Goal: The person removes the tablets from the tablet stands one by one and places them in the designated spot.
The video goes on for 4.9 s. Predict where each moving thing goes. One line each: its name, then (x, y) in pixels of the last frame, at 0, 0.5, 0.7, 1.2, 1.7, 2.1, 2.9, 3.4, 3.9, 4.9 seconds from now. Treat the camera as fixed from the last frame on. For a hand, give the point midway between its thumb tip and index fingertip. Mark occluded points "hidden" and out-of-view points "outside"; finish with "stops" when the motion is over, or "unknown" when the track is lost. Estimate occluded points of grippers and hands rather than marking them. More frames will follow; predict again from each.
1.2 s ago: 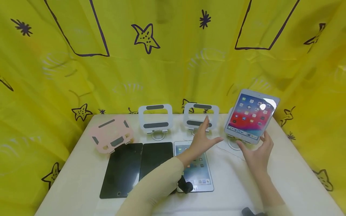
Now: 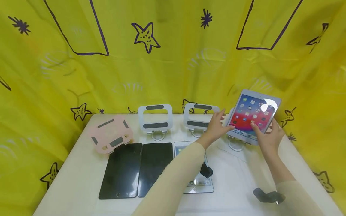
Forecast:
white tablet with red and blue screen: (253, 116) (253, 116) (253, 117) (254, 119) (256, 122) (258, 121) (242, 129) (235, 137) (228, 145) (220, 162)
left hand: (233, 118) (239, 122) (239, 121) (237, 120) (239, 119) (241, 119) (230, 126) (224, 136) (219, 144) (211, 162)
right hand: (266, 120) (267, 121) (266, 121) (265, 124) (267, 127) (270, 126) (259, 133) (251, 141) (244, 148) (235, 162)

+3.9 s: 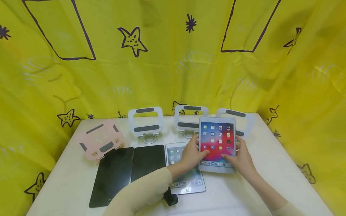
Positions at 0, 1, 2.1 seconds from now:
white tablet with red and blue screen: (217, 144) (211, 160) (218, 160)
left hand: (208, 143) (202, 161) (209, 161)
right hand: (233, 145) (224, 160) (231, 159)

